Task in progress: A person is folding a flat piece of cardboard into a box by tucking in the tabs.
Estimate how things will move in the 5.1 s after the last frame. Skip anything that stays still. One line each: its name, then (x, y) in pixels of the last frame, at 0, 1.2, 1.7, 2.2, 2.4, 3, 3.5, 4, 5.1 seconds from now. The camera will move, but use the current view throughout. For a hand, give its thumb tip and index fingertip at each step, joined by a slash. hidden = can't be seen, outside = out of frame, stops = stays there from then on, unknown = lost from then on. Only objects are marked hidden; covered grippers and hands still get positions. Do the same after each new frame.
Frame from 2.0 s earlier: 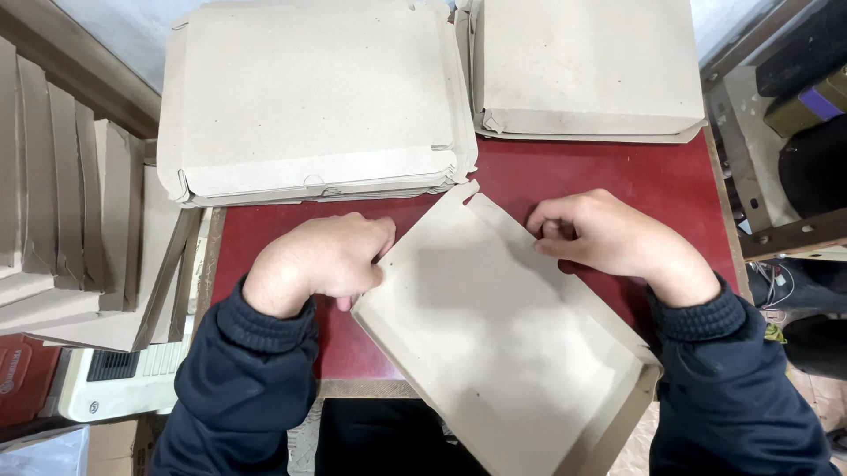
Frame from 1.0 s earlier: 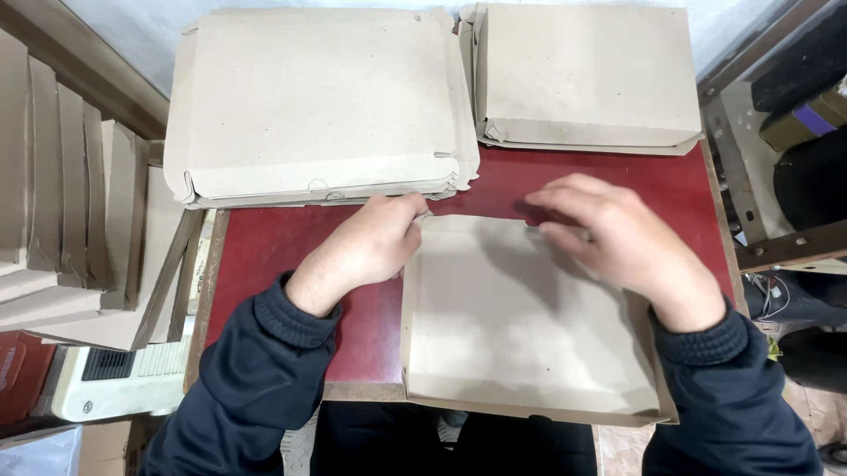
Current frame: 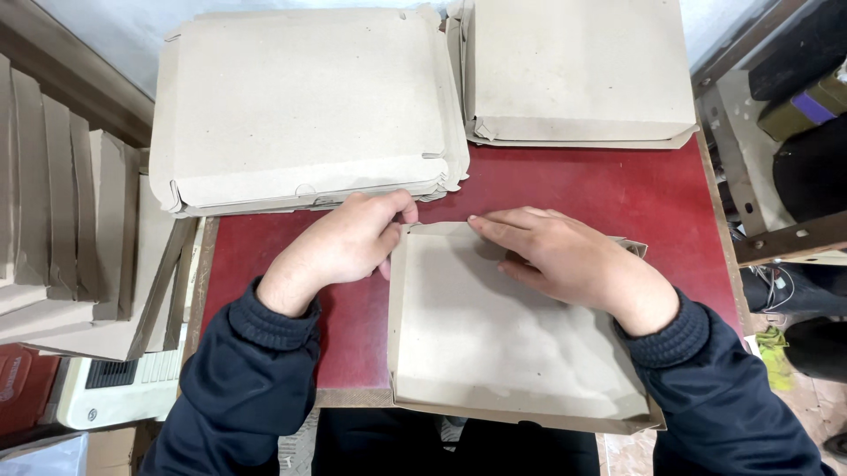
folded cardboard tray: (521, 324) (522, 328) (509, 308) (506, 315) (503, 313) (490, 329) (449, 316) (445, 320) (498, 390)
cardboard box blank with tabs: (307, 108) (307, 108) (307, 108) (307, 108) (307, 108) (307, 108) (301, 104) (317, 111) (397, 239)
left hand: (395, 227)/(408, 232) (411, 231)/(422, 239) (391, 210)/(377, 240) (386, 248)/(380, 243) (397, 217)/(373, 232) (371, 213)/(361, 137) (343, 157)/(352, 141) (267, 158)/(309, 151) (407, 81)/(416, 89)
right hand: (503, 263)/(475, 224) (502, 266)/(474, 233) (637, 202)/(618, 208) (610, 232)/(602, 235) (607, 221)/(612, 242) (563, 230)/(579, 240) (549, 234)/(559, 243) (535, 247)/(553, 245) (566, 265)/(548, 268)

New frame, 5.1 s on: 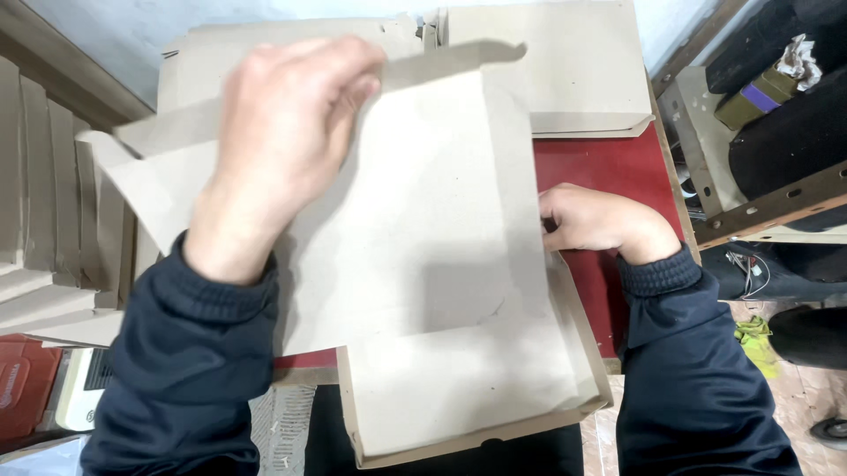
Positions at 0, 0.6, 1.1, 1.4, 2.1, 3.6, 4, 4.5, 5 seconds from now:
folded cardboard tray: (471, 364) (499, 295) (570, 80) (591, 77) (563, 88) stops
cardboard box blank with tabs: (364, 212) (287, 143) (262, 238) (351, 280) (399, 319) (393, 323) stops
left hand: (367, 69)/(376, 77) (151, 29)/(149, 35) (163, 111)/(165, 106) (386, 177)/(380, 187) (418, 216)/(408, 208) (463, 212)/(477, 209) (461, 207)/(475, 207) (465, 206)/(482, 205) (458, 202)/(465, 201)
right hand: (535, 247)/(519, 251) (560, 196)/(547, 200) (682, 111)/(674, 115) (699, 121)/(691, 114) (667, 83)/(646, 107) (501, 219)/(501, 234) (492, 221)/(491, 231) (492, 214)/(493, 231) (502, 258)/(481, 201)

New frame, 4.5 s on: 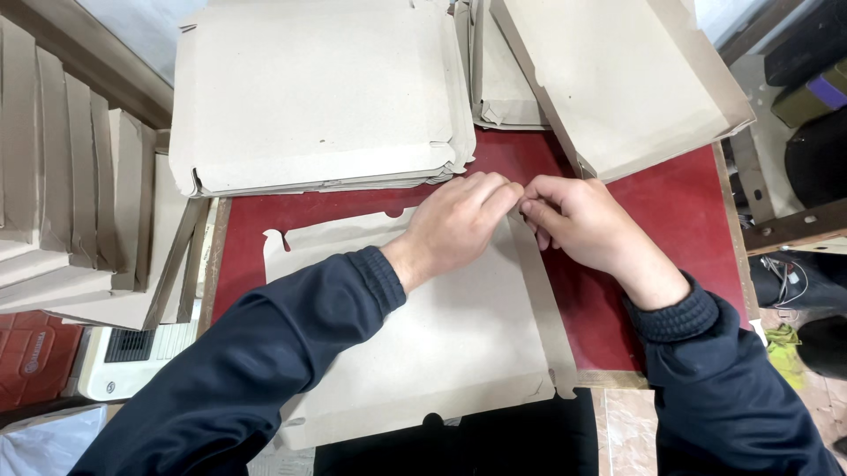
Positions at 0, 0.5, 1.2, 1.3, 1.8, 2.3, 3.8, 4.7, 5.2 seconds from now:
cardboard box blank with tabs: (417, 324) (420, 321) (420, 320) (421, 320) (426, 322) (427, 323) (432, 342) (475, 360) (480, 313)
left hand: (498, 197)/(516, 197) (489, 193)/(497, 191) (488, 198)/(497, 197) (485, 196)/(496, 194) (485, 191)/(498, 192) (503, 201)/(506, 204) (441, 208)/(458, 193) (418, 236)/(405, 215) (351, 256)/(344, 253)
right hand: (526, 207)/(526, 225) (534, 253)/(513, 192) (532, 244)/(525, 225) (530, 243)/(521, 222) (536, 239)/(522, 213) (535, 243)/(532, 226) (527, 237)/(515, 213) (508, 237)/(492, 224) (593, 241)/(561, 202)

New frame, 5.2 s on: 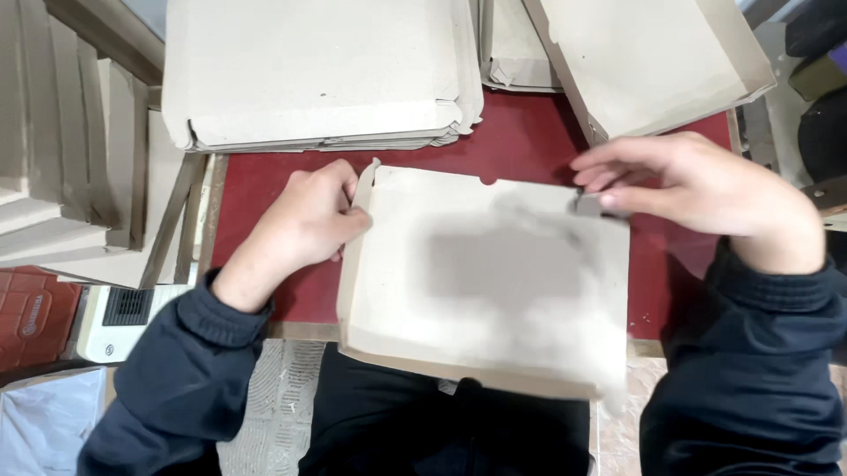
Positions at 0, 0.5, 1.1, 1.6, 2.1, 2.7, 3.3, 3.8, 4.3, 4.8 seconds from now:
cardboard box blank with tabs: (484, 278) (523, 280) (528, 283) (532, 284) (531, 285) (526, 286) (467, 337) (515, 328) (516, 348) (512, 348)
left hand: (355, 217)/(347, 213) (381, 246)/(382, 200) (384, 244)/(399, 209) (394, 245)/(409, 206) (401, 242)/(392, 209) (386, 244)/(386, 209) (309, 311)/(304, 316) (417, 409)/(397, 427) (408, 239)/(403, 228) (390, 237)/(396, 226)
right hand: (604, 206)/(572, 167) (443, 223)/(430, 177) (449, 213)/(441, 202) (452, 212)/(441, 206) (453, 211)/(443, 206) (455, 211)/(437, 197) (626, 311)/(618, 286) (573, 206)/(561, 183) (524, 222)/(521, 205) (459, 229)/(467, 233)

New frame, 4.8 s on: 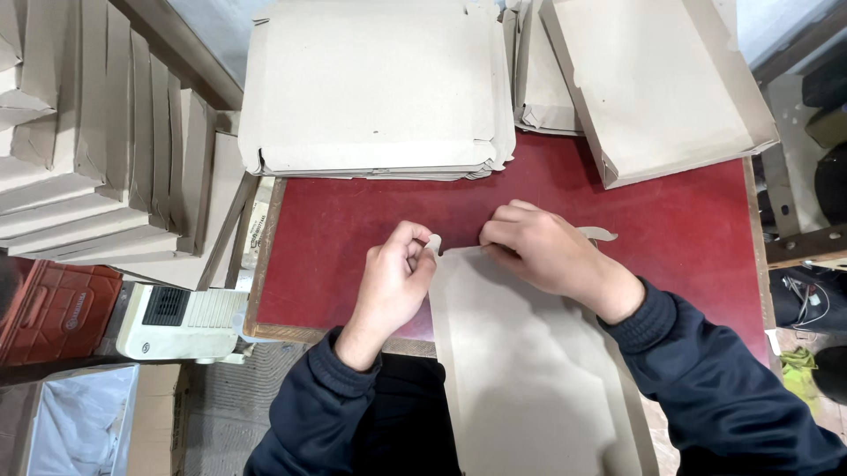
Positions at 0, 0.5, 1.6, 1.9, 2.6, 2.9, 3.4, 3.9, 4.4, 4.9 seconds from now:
cardboard box blank with tabs: (536, 364) (541, 366) (541, 366) (543, 365) (534, 354) (542, 348) (591, 345) (564, 368) stops
left hand: (426, 254)/(431, 244) (441, 256)/(448, 252) (458, 256)/(457, 247) (456, 255)/(465, 250) (428, 252)/(438, 251) (413, 261)/(426, 250) (458, 335)/(451, 329) (447, 277)/(460, 260) (446, 284)/(462, 280) (447, 292)/(471, 279)
right hand: (489, 250)/(497, 254) (492, 249)/(493, 256) (492, 249)/(494, 256) (491, 248)/(496, 256) (626, 215)/(620, 217) (616, 307)/(609, 274) (571, 261)/(572, 254) (520, 283)/(513, 276) stops

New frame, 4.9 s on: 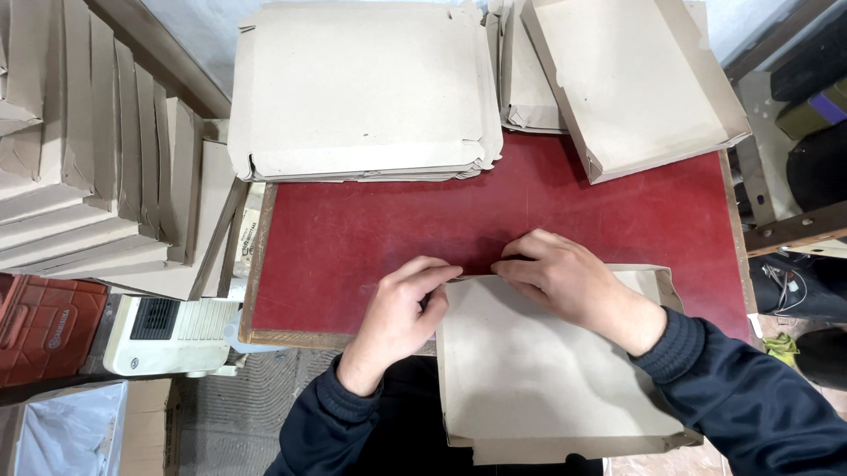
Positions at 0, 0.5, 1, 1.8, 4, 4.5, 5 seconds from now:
folded cardboard tray: (633, 77) (633, 77) (633, 77) (633, 77) (658, 358) (571, 364) (559, 370)
cardboard box blank with tabs: (559, 361) (559, 360) (560, 359) (549, 362) (456, 359) (420, 373) (410, 388)
left hand: (438, 287)/(462, 273) (445, 292)/(465, 246) (447, 293)/(472, 248) (421, 285)/(448, 263) (427, 278)/(440, 265) (420, 271)/(435, 262) (417, 267)/(427, 260)
right hand: (509, 276)/(501, 274) (508, 275)/(500, 272) (504, 272)/(498, 270) (548, 262)/(537, 240) (812, 290)/(802, 249) (702, 305)/(676, 275) (687, 317)/(662, 272)

